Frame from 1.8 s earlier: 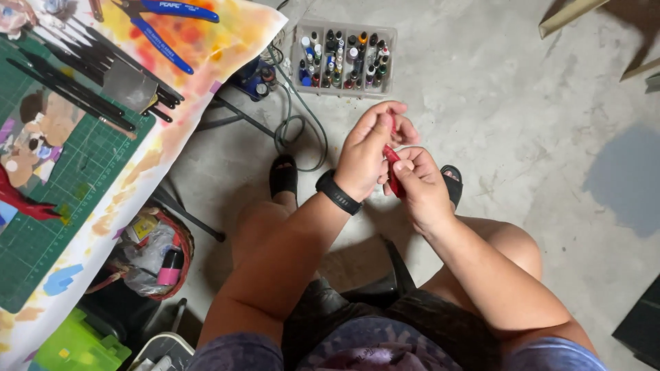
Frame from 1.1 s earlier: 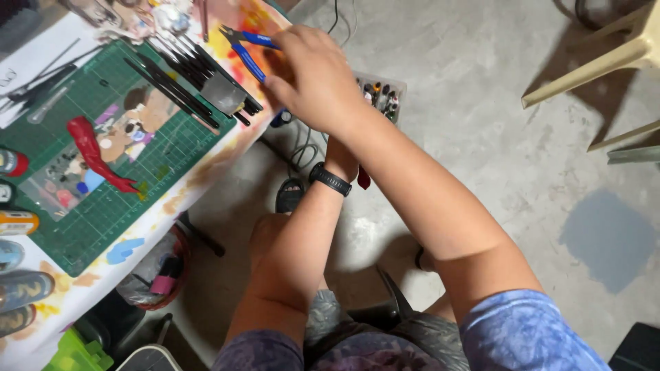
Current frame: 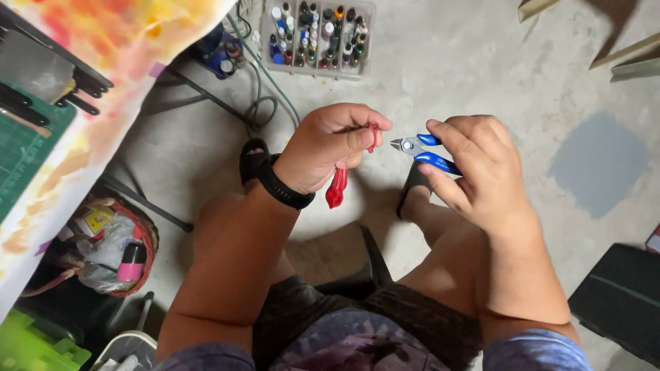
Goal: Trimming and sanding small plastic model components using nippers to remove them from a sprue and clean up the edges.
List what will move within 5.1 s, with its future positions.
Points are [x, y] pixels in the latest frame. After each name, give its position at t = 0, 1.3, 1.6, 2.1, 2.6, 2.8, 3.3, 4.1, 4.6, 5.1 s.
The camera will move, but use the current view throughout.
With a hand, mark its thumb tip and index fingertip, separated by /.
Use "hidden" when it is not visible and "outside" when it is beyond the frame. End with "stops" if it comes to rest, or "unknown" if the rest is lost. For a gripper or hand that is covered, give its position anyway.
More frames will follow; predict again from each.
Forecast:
blue-handled nippers: [427, 150] [407, 159] [408, 160] [409, 161] [409, 164] [410, 165] [414, 163] [409, 165] [417, 157] [431, 151]
red model arm piece: [337, 183] [327, 188] [328, 189] [328, 191] [328, 193] [328, 194] [328, 193] [329, 194] [329, 190] [344, 190]
left hand: [376, 135]/[387, 128] [383, 145]/[391, 135] [383, 148]/[390, 137] [384, 149]/[390, 138] [386, 151]/[392, 143] [386, 153]/[391, 147] [384, 147]/[392, 144] [385, 150]/[391, 145] [381, 139]/[389, 135] [370, 133]/[389, 130]
right hand: [422, 164]/[430, 123] [406, 172]/[407, 138] [406, 173]/[407, 140] [407, 174]/[406, 142] [406, 175]/[406, 146] [407, 175]/[405, 149] [412, 175]/[412, 145] [406, 175]/[408, 145] [416, 167]/[420, 143] [388, 164]/[411, 150]

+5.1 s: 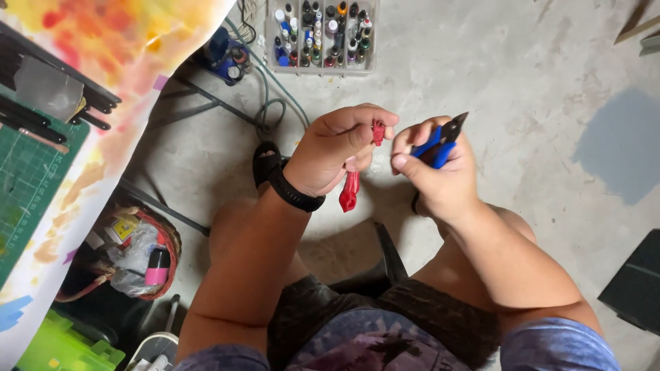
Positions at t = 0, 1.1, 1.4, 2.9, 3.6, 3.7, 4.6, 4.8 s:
blue-handled nippers: [439, 143] [445, 136] [454, 135] [409, 148] [433, 142] [434, 142] [442, 148] [441, 146]
red model arm piece: [351, 188] [369, 185] [367, 183] [378, 159] [400, 143] [401, 142] [410, 136] [408, 134]
small red model hand piece: [377, 132] [395, 134] [400, 133] [357, 99] [373, 114] stops
left hand: [373, 129]/[393, 124] [387, 127]/[407, 121] [391, 131]/[411, 122] [342, 98]/[362, 81] [363, 115]/[378, 94] [364, 117]/[379, 99] [367, 119]/[375, 98] [369, 113]/[376, 101]
right hand: [395, 159]/[418, 143] [398, 146]/[423, 132] [404, 138]/[430, 128] [370, 172]/[385, 150] [391, 161]/[410, 137] [392, 160]/[411, 136] [405, 144]/[422, 133] [405, 146]/[422, 133]

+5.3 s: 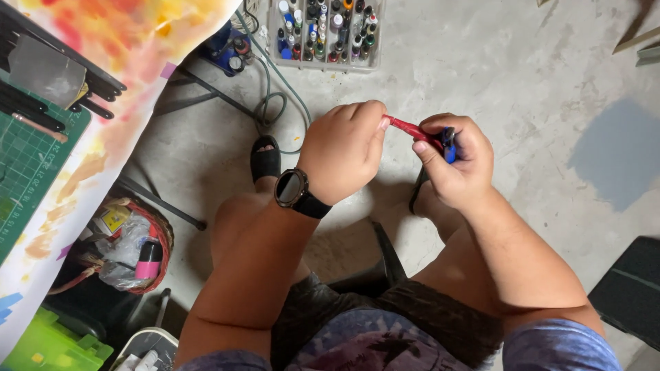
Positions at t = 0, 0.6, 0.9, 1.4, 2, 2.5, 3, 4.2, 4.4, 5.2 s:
blue-handled nippers: [449, 144] [453, 146] [455, 151] [454, 174] [450, 181] [447, 179] [457, 167] [234, 192] [55, 183] [396, 72]
red model arm piece: [415, 132] [420, 134] [420, 136] [425, 145] [425, 150] [421, 147] [428, 140] [188, 173] [3, 160] outside
small red model hand piece: [386, 117] [394, 123] [395, 124] [402, 134] [406, 141] [400, 136] [365, 109] [361, 59] [351, 62] [389, 71]
left hand: [382, 121]/[380, 124] [385, 127]/[386, 127] [387, 129]/[391, 127] [399, 132]/[406, 130] [399, 135]/[411, 130] [396, 135]/[405, 126] [364, 107]/[370, 105] [361, 67]/[369, 55] [352, 66]/[359, 52] [352, 71]/[355, 59]
right hand: [414, 142]/[426, 131] [419, 144]/[433, 134] [418, 146]/[433, 139] [426, 159]/[435, 149] [430, 163]/[434, 149] [427, 161]/[430, 148] [434, 149]/[438, 138] [219, 193]/[202, 163] [59, 179]/[34, 157] [374, 92]/[368, 47]

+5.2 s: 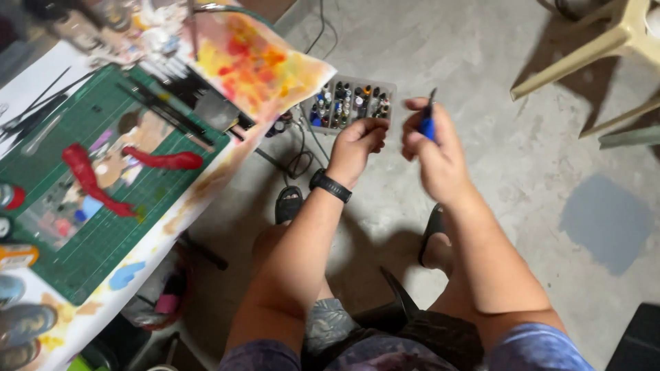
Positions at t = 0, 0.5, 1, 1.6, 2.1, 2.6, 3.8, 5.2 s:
blue-handled nippers: [427, 124] [466, 152] [477, 167] [469, 166] [465, 178] [473, 162] [475, 165] [436, 200]
small red model hand piece: [414, 129] [434, 134] [445, 158] [442, 158] [441, 158] [427, 141] [429, 150] [427, 162]
left hand: [384, 130]/[387, 122] [430, 131]/[436, 124] [438, 153]/[445, 151] [434, 154]/[441, 154] [436, 152]/[443, 153] [430, 143]/[436, 138] [425, 150]/[436, 149] [427, 163]/[433, 172]
right hand: [412, 135]/[408, 108] [465, 154]/[464, 134] [480, 168]/[476, 148] [470, 164]/[473, 151] [473, 170]/[463, 163] [475, 163]/[461, 155] [480, 168]/[461, 164] [435, 199]/[420, 203]

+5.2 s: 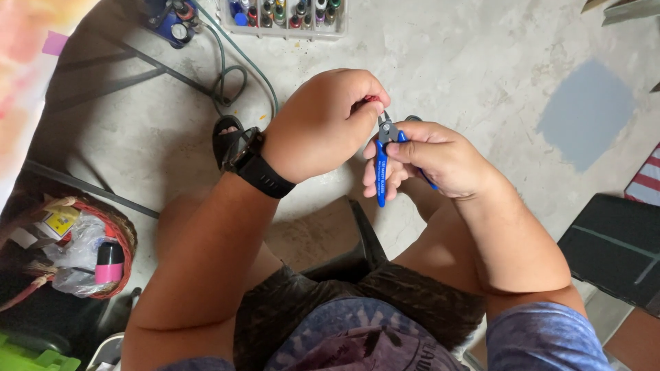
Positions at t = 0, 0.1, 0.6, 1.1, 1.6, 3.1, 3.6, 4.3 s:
left hand: [371, 104]/[383, 114] [371, 102]/[380, 118] [367, 103]/[374, 120] [363, 106]/[373, 120] [362, 106]/[368, 125] [365, 99]/[379, 106] stops
right hand: [388, 150]/[368, 156] [388, 151]/[369, 157] [377, 148]/[359, 161] [376, 150]/[358, 163] [371, 151]/[355, 163] [381, 154]/[360, 156] stops

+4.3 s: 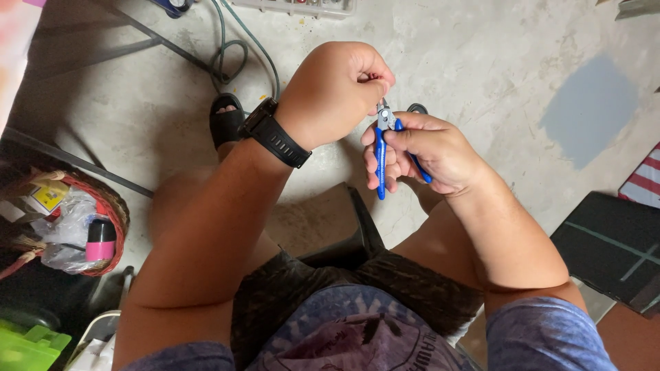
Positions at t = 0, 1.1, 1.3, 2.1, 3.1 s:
blue-handled nippers: [389, 138] [392, 134] [393, 136] [397, 136] [413, 108]
left hand: [377, 85]/[389, 93] [379, 81]/[395, 87] [378, 87]/[393, 92] [378, 86]/[394, 87] [378, 55]/[388, 68]
right hand: [386, 137]/[365, 144] [392, 135]/[368, 139] [391, 134]/[370, 140] [393, 131]/[375, 137] [407, 122]/[383, 99]

